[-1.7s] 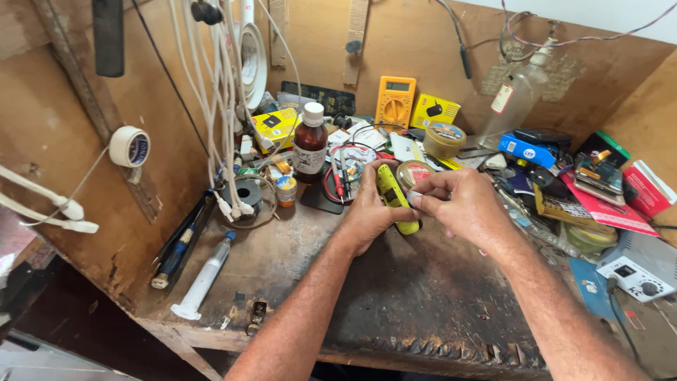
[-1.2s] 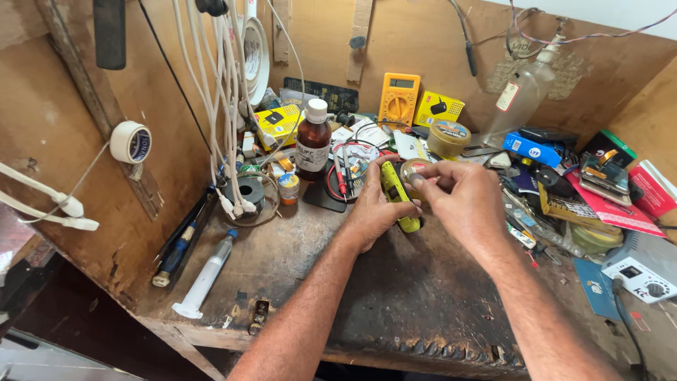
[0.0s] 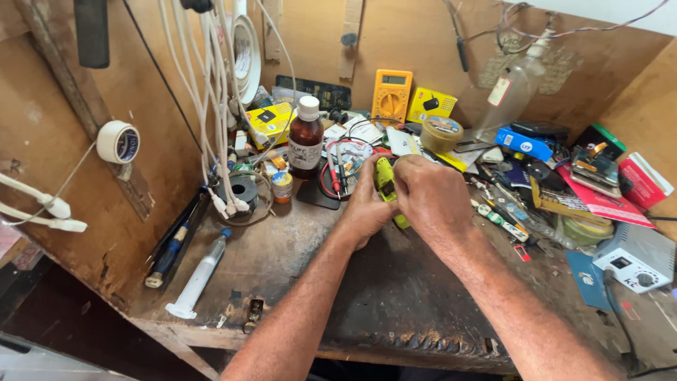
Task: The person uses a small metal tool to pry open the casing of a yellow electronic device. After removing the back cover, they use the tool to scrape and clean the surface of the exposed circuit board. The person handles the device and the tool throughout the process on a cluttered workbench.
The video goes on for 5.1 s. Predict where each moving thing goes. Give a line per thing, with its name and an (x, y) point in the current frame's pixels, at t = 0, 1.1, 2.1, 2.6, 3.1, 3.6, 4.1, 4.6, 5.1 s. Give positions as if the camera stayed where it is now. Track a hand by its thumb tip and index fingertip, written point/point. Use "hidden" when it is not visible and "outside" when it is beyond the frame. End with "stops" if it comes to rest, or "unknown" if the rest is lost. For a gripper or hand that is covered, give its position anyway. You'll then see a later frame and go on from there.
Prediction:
yellow phone back casing: (389, 190) (395, 196) (402, 204) stops
small flat metal pry tool: hidden (401, 169) (409, 180) (413, 185) (431, 210) (412, 177) stops
left hand: (413, 203)/(392, 156) (413, 208)/(393, 156) (413, 202)/(408, 164) (412, 202)/(407, 168) (415, 203)/(407, 166) (415, 202)/(410, 167) (415, 198)/(406, 166) stops
right hand: (396, 178)/(402, 178) (403, 175)/(403, 174) (413, 185)/(417, 172) (413, 184)/(420, 176) (417, 181)/(421, 180) (413, 177)/(418, 176) (411, 178)/(413, 172) (411, 179)/(409, 172) (415, 180)/(422, 175)

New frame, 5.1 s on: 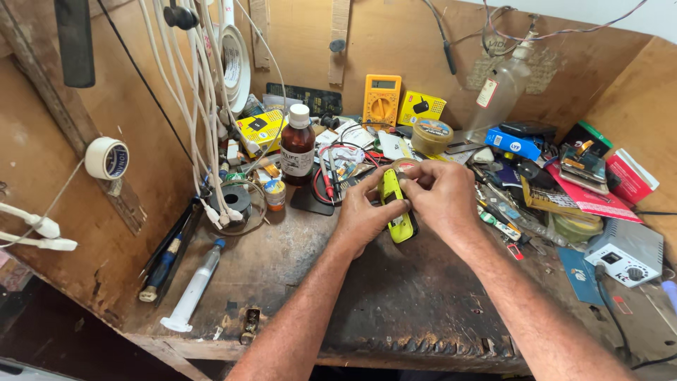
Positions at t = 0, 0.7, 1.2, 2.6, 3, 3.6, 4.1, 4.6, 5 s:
yellow phone back casing: (397, 206) (395, 201) (394, 199) (371, 195) (366, 197) (360, 192) (415, 169) (493, 189) (495, 197)
blue-green circuit board: hidden hidden hidden (413, 207) (409, 212) (410, 209) (408, 225) (411, 203) (414, 206)
small flat metal pry tool: (403, 180) hidden hidden hidden (489, 241) stops
left hand: (406, 206)/(394, 164) (403, 198)/(390, 169) (404, 197)/(385, 162) (370, 182)/(366, 163) (360, 191)/(350, 156) (353, 178)/(341, 160) (412, 166)/(398, 145) (487, 191)/(488, 182) (492, 194)/(482, 190)
right hand: (406, 181)/(412, 176) (421, 201)/(425, 192) (406, 211)/(399, 192) (426, 214)/(411, 202) (419, 228)/(409, 205) (417, 228)/(411, 204) (415, 230)/(411, 209) (426, 223)/(425, 201) (423, 224)/(414, 208)

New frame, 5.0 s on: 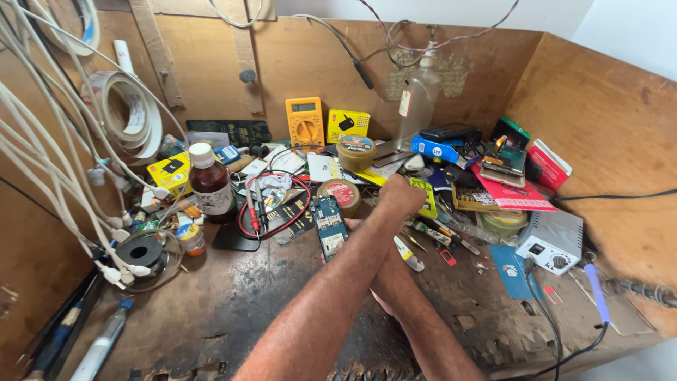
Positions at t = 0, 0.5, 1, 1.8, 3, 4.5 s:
blue-green circuit board: (330, 226) (327, 224) (318, 220) (311, 223) (311, 225) (311, 231)
small flat metal pry tool: (406, 251) (406, 251) (369, 225) (369, 234) (323, 231) (323, 235)
left hand: (420, 195)/(412, 191) (304, 203)/(290, 186) (310, 221)/(311, 214) (304, 224)/(301, 211) (304, 229)/(291, 196) (327, 247)/(301, 192)
right hand: (338, 244)/(333, 226) (335, 243)/(332, 220) (373, 222)/(377, 215) (372, 235)/(386, 231) (330, 226)/(334, 214) (330, 227)/(327, 219)

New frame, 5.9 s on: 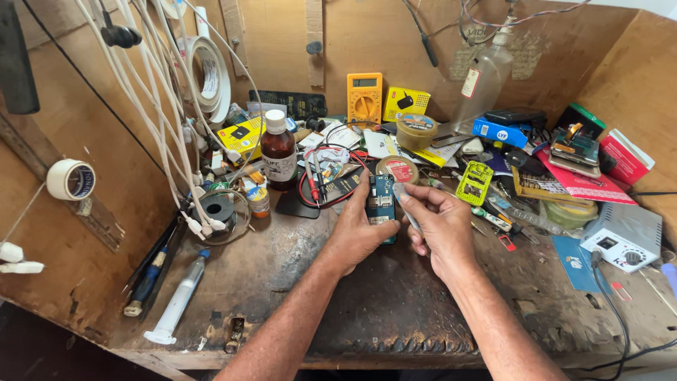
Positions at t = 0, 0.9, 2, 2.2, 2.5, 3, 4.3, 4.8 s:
blue-green circuit board: (382, 206) (380, 204) (378, 209) (375, 215) (373, 213) (367, 208) (372, 197) (378, 205)
small flat metal pry tool: (407, 208) (400, 198) (413, 205) (402, 206) (404, 208) (396, 212) (380, 201) (390, 212)
left hand: (396, 223)/(366, 170) (393, 216)/(365, 171) (390, 206)/(365, 171) (381, 206)/(366, 181) (366, 197)/(356, 181) (337, 180)/(358, 166) (358, 175)/(364, 181) (355, 179)/(362, 170)
right hand: (404, 198)/(401, 190) (395, 203)/(393, 206) (394, 211)/(403, 213) (392, 214)/(392, 215) (382, 218)/(388, 214) (378, 213)/(390, 211) (385, 215)/(386, 203) (392, 210)/(395, 200)

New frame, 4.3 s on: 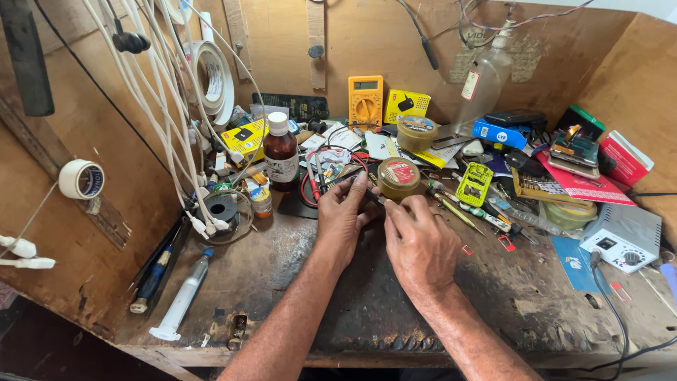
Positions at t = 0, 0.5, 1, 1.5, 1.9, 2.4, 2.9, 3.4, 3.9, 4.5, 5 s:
blue-green circuit board: (374, 197) (378, 205) (375, 202) (373, 195) (377, 200) (381, 201) (394, 202) (403, 207) (397, 227) stops
black phone front cover with keypad: hidden (377, 210) (374, 206) (375, 206) (376, 206) (377, 206) (385, 212) (360, 193) (350, 186) (391, 201) (464, 172)
small flat metal pry tool: (382, 200) (392, 211) (385, 210) (381, 200) (392, 203) (413, 213) (427, 203) (450, 209) (440, 208) (425, 215) (489, 198)
left hand: (360, 176)/(366, 181) (357, 179)/(364, 171) (358, 179)/(365, 170) (360, 177)/(370, 174) (361, 175)/(369, 172) (367, 183)/(377, 173) (365, 178)/(374, 171) (334, 167)/(343, 164) (314, 162)/(325, 159) (371, 174)/(379, 168) (382, 196)/(385, 187)
right hand: (387, 214)/(388, 202) (394, 210)/(396, 199) (387, 215)/(389, 201) (386, 218)/(384, 206) (396, 203)/(400, 193) (383, 222)/(403, 207) (409, 203)/(412, 205) (419, 205)/(428, 211) (408, 201)/(416, 214) (388, 216)/(399, 191) (457, 183)/(483, 179)

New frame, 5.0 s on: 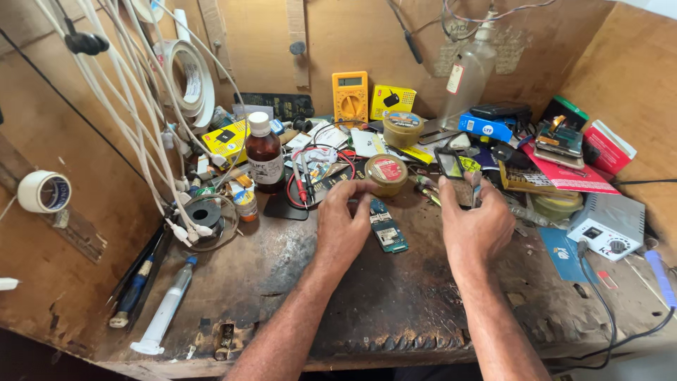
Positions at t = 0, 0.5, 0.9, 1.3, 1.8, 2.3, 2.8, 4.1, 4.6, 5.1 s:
blue-green circuit board: (386, 225) (390, 232) (393, 234) (370, 224) (351, 219) (352, 220) (355, 221) (353, 215) (353, 214) (349, 212)
black phone front cover with keypad: (451, 169) (456, 181) (458, 186) (461, 192) stops
small flat metal pry tool: (476, 195) (470, 184) (449, 193) (404, 194) (408, 193) (383, 212) (385, 215) (400, 206) (387, 206) (378, 196)
left hand: (369, 196)/(372, 187) (368, 230)/(397, 209) (382, 234)/(387, 215) (368, 241)/(355, 217) (363, 230)/(351, 212) (362, 232)/(354, 209) (362, 234)/(353, 211) (357, 210)/(363, 187) (355, 208)/(361, 186) (353, 205)/(359, 183)
right hand: (444, 181)/(470, 175) (441, 176)/(473, 169) (422, 182)/(445, 173) (387, 205)/(407, 185) (408, 186)/(408, 190) (386, 213)/(390, 203) (387, 213)/(391, 209) (391, 201)/(391, 187) (384, 205)/(385, 193) (378, 198)/(377, 190)

